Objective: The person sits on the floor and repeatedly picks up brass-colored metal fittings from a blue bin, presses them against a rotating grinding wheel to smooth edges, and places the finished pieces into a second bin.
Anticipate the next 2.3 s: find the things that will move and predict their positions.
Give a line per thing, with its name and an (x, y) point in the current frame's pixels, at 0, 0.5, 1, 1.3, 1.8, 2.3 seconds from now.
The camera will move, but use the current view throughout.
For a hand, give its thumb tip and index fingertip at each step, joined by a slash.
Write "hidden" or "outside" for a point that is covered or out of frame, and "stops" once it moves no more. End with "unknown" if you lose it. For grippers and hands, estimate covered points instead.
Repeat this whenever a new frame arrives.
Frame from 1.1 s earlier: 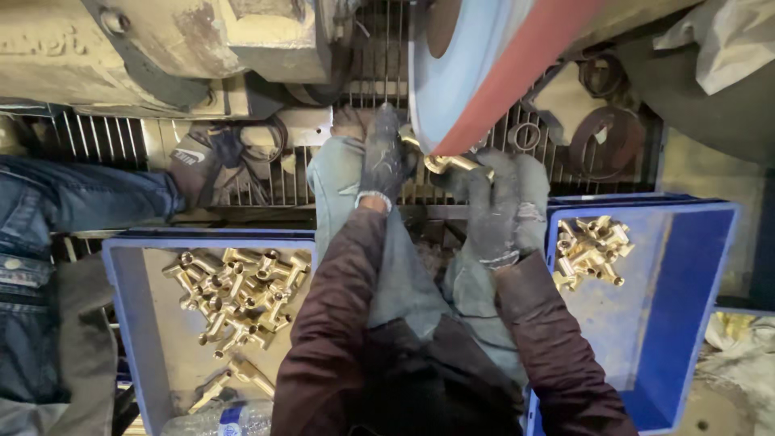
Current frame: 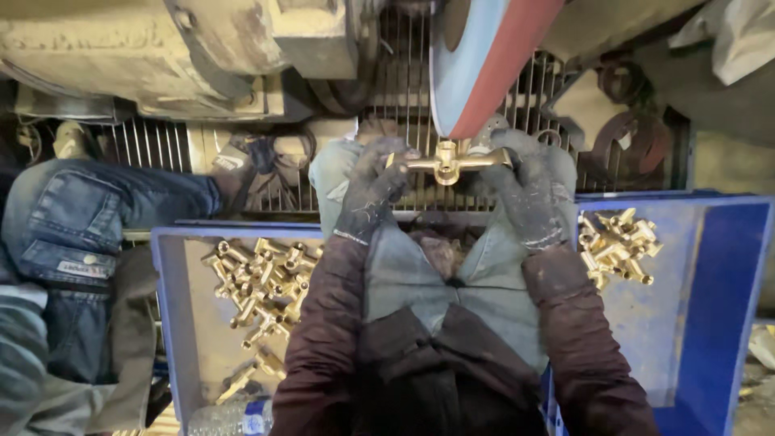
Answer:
brass faucet fitting: (447, 162) (432, 148) (441, 136) (429, 141) (446, 163) (431, 168)
left hand: (402, 168)/(400, 151) (409, 161)/(403, 148) (396, 119)/(405, 123) (394, 141)/(401, 145) (398, 163)/(408, 156) (379, 158)/(392, 153)
right hand: (495, 163)/(496, 145) (449, 143)/(459, 129) (497, 134)/(476, 144) (474, 132)/(460, 143) (496, 156)/(491, 169) (492, 179)/(488, 169)

